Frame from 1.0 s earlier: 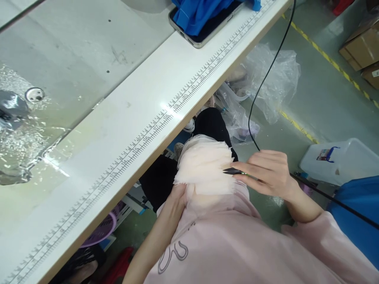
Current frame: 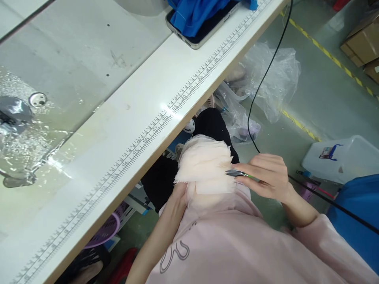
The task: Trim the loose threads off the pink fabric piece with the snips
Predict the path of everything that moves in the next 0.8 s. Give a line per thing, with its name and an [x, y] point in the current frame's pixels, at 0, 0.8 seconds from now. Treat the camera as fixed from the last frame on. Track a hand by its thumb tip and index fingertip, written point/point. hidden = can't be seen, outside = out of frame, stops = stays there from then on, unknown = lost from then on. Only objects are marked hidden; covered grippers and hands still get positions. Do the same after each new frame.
black and green thread snips: [240, 174] [232, 176]
right hand: [236, 177]/[234, 168] [228, 179]/[225, 167]

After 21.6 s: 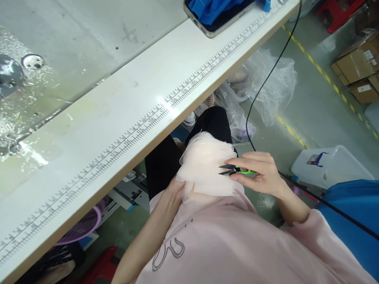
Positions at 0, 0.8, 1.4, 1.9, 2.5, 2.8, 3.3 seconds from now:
black and green thread snips: [237, 170] [239, 173] [235, 173] [240, 169] [235, 171] [238, 169] [233, 152]
right hand: [230, 178]/[225, 166] [235, 178]/[232, 164] [231, 177]/[230, 165] [236, 174]/[233, 163] [230, 176]/[228, 164] [235, 172]/[230, 163] [220, 157]/[223, 159]

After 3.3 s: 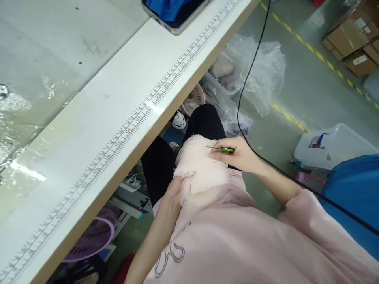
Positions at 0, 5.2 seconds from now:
black and green thread snips: [223, 149] [227, 160]
right hand: [209, 156]/[214, 158] [222, 164]/[218, 155]

